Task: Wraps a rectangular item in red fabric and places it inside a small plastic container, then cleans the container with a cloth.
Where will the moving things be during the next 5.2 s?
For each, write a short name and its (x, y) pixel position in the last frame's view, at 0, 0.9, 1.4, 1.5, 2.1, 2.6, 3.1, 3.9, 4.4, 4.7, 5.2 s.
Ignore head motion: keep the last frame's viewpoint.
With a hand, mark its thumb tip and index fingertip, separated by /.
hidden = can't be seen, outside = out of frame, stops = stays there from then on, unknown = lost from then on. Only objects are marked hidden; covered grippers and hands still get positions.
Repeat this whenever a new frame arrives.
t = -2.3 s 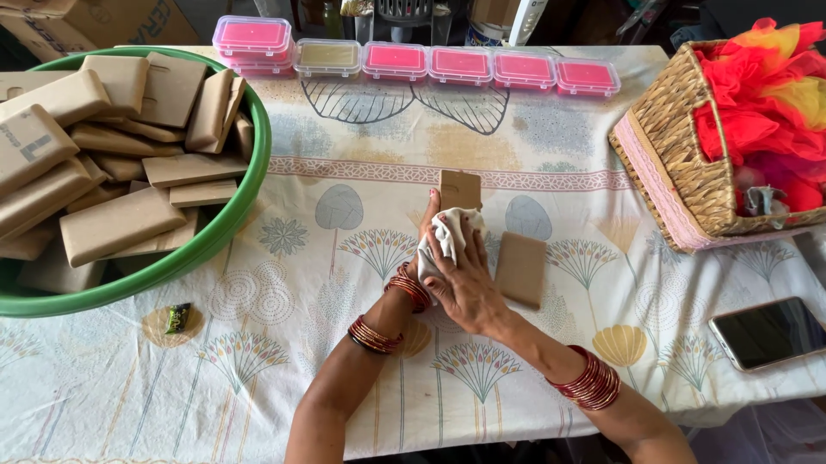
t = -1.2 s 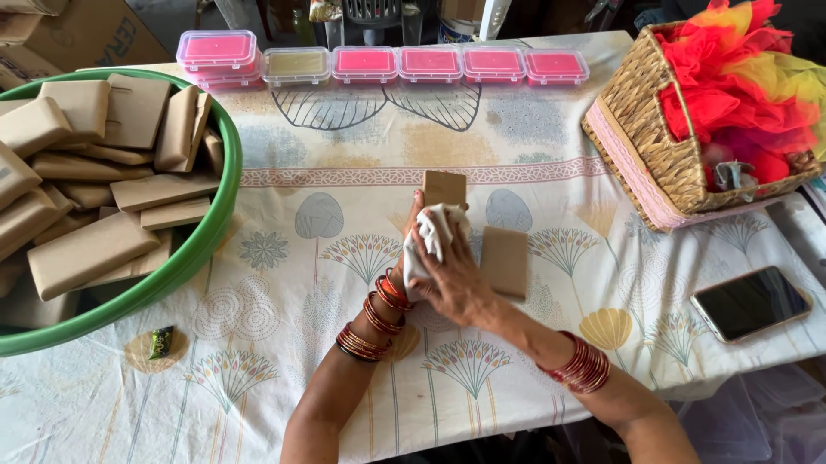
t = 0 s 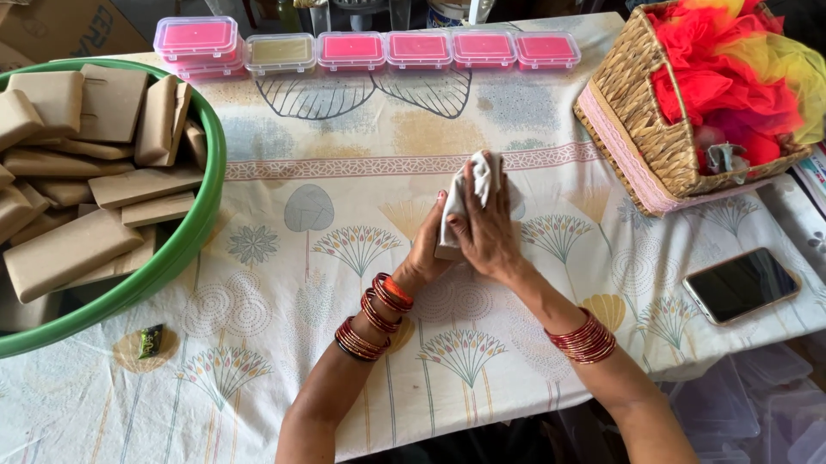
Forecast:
tan rectangular bar: (462, 222) (444, 202) (446, 203) (461, 224) (469, 226) (470, 227) (460, 222) (436, 199) (443, 199) (464, 229) (458, 220)
white wiping cloth: (475, 193) (438, 227) (437, 231) (470, 203) (481, 192) (491, 188) (471, 192) (427, 235) (434, 230) (483, 194) (463, 209)
left hand: (433, 195)/(465, 188) (408, 193)/(449, 192) (413, 197)/(458, 203) (443, 212)/(457, 189) (454, 214)/(473, 204) (444, 205)/(471, 190) (435, 197)/(469, 188) (413, 194)/(450, 199) (434, 201)/(464, 194) (443, 206)/(474, 196) (443, 210)/(459, 190)
right hand: (443, 226)/(460, 172) (418, 271)/(419, 214) (415, 270)/(415, 216) (445, 226)/(455, 179) (455, 220)/(476, 166) (455, 222)/(473, 166) (443, 227)/(457, 172) (413, 276)/(415, 217) (415, 277)/(418, 220) (454, 227)/(475, 170) (435, 244)/(449, 187)

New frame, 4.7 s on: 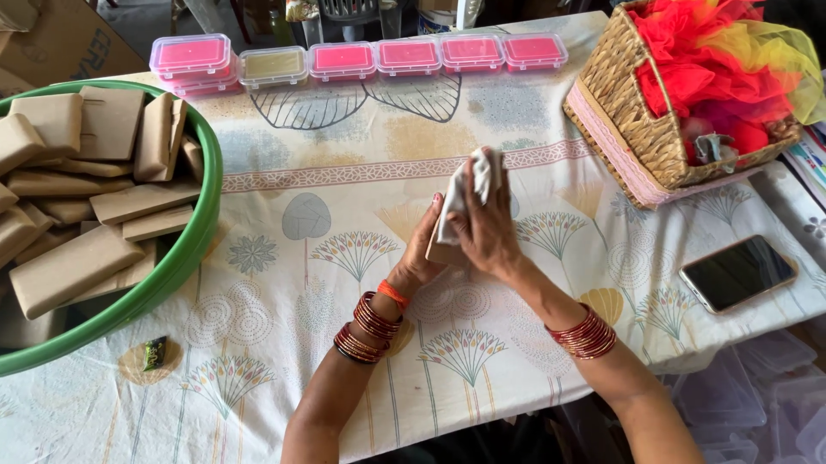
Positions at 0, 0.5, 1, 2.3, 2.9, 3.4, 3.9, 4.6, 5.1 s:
tan rectangular bar: (454, 227) (448, 218) (442, 208) hidden (433, 207) (440, 213) (444, 216) (424, 207) (426, 208)
white wiping cloth: (470, 191) (451, 207) (436, 220) (448, 207) (430, 232) (440, 222) (444, 220) (418, 245) (420, 239)
left hand: (432, 205)/(463, 193) (432, 209)/(448, 188) (410, 195)/(452, 190) (420, 207)/(449, 198) (407, 198)/(439, 194) (422, 209)/(451, 202) (427, 208)/(451, 199) (394, 195)/(436, 200) (403, 196)/(446, 200)
right hand: (442, 225)/(461, 167) (426, 243)/(436, 185) (417, 260)/(418, 203) (427, 244)/(436, 189) (407, 280)/(408, 221) (418, 268)/(424, 206) (423, 258)/(432, 196) (402, 299)/(398, 233) (405, 289)/(407, 222)

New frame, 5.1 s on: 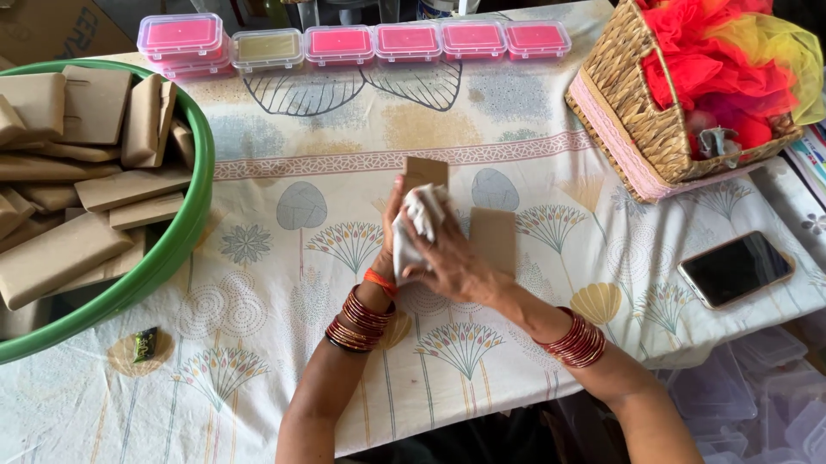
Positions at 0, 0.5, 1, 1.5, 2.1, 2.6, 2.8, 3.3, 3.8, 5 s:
tan rectangular bar: (423, 195) (427, 197) (434, 199) (447, 213) (433, 200) (432, 196) (420, 192) (407, 186) (410, 187) (421, 199)
white wiping cloth: (417, 226) (428, 220) (439, 204) (463, 187) (442, 206) (459, 191) (433, 216) (425, 231) (426, 230) (419, 229)
left hand: (400, 182)/(443, 188) (404, 184)/(443, 187) (415, 185)/(449, 184) (428, 191)/(459, 188) (413, 186)/(451, 188) (440, 194)/(447, 189) (401, 184)/(386, 166) (387, 182)/(376, 167) (393, 184)/(385, 165) (398, 190)/(431, 183)
right hand: (401, 275)/(404, 208) (408, 260)/(413, 198) (420, 240)/(435, 182) (440, 211)/(457, 162) (429, 229)/(442, 185) (457, 205)/(473, 166) (438, 222)/(449, 182) (431, 231)/(439, 190) (440, 229)/(448, 189) (415, 255)/(419, 201)

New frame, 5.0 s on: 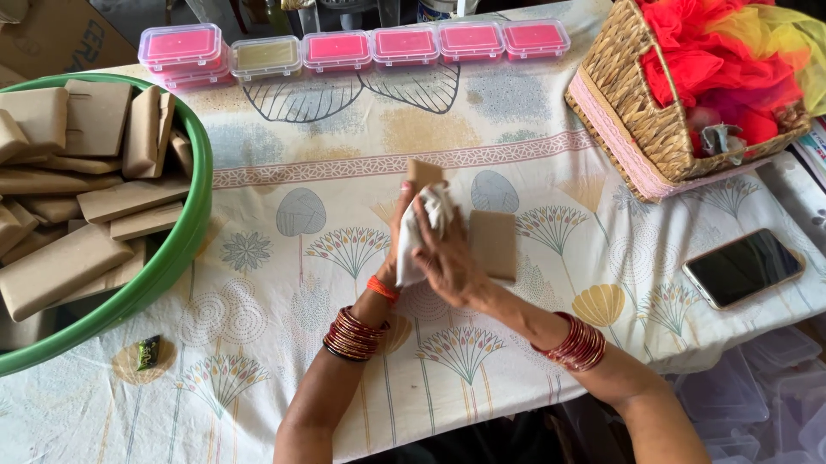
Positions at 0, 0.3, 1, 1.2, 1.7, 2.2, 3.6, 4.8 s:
tan rectangular bar: (423, 197) (448, 209) (453, 231) (451, 230) (414, 195) (416, 196) (444, 200) (424, 187)
white wiping cloth: (421, 227) (458, 199) (471, 189) (471, 193) (411, 230) (416, 228) (465, 194) (469, 189)
left hand: (399, 189)/(433, 182) (437, 213)/(456, 203) (447, 209)/(463, 225) (444, 204)/(464, 218) (387, 183)/(421, 172) (396, 185)/(435, 180) (446, 200)/(455, 196) (451, 202)/(454, 196)
right hand: (417, 253)/(420, 199) (454, 212)/(472, 165) (471, 191)/(458, 175) (472, 189)/(460, 170) (399, 265)/(393, 220) (405, 268)/(405, 214) (465, 197)/(476, 158) (472, 191)/(487, 154)

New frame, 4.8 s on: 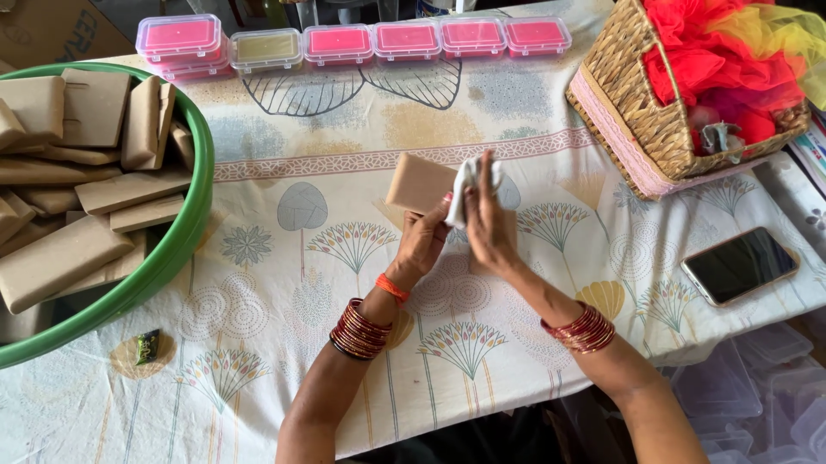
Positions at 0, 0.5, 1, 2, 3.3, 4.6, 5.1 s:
tan rectangular bar: (425, 187) (433, 193) (428, 193) (428, 202) (446, 215) (447, 210) (438, 206)
white wiping cloth: (470, 189) (480, 192) (473, 192) (428, 217) (462, 188) (439, 225) (433, 224)
left hand: (451, 202)/(454, 196) (451, 202)/(457, 195) (445, 206)/(448, 199) (397, 188)/(439, 180) (426, 193)/(460, 195) (411, 193)/(451, 190) (404, 192)/(445, 187)
right hand: (472, 191)/(487, 154) (480, 191)/(506, 153) (463, 198)/(493, 155) (415, 245)/(411, 201) (442, 209)/(454, 164) (421, 259)/(426, 207) (416, 261)/(421, 206)

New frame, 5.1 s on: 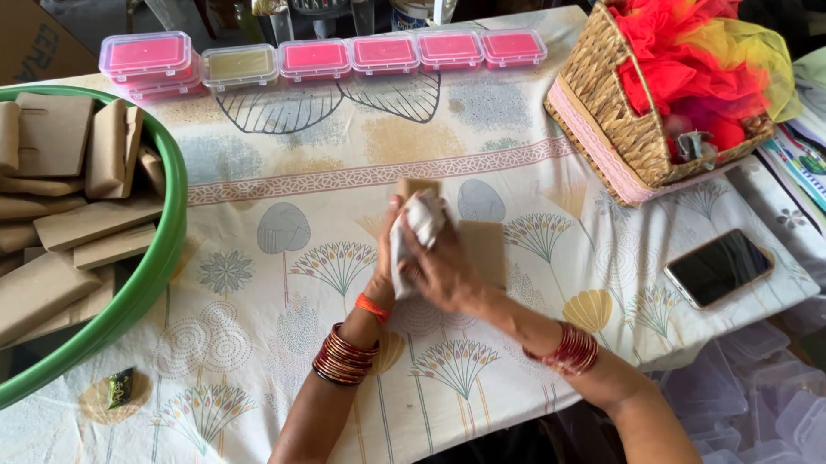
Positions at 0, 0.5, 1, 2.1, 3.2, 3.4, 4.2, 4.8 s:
tan rectangular bar: (418, 214) (417, 216) (413, 214) (413, 212) (424, 228) (428, 228) (432, 232) (400, 208)
white wiping cloth: (414, 233) (412, 242) (403, 250) (408, 239) (431, 220) (438, 212) (440, 211) (405, 232)
left hand: (384, 202)/(424, 195) (380, 207)/(419, 198) (381, 206)/(420, 198) (378, 205)/(416, 192) (401, 206)/(436, 203) (415, 209)/(442, 202) (421, 214)/(444, 213) (369, 196)/(407, 189)
right hand: (399, 271)/(402, 216) (397, 280)/(397, 225) (393, 286)/(389, 230) (396, 277)/(394, 225) (413, 244)/(424, 194) (421, 235)/(437, 183) (438, 220)/(435, 192) (398, 256)/(395, 216)

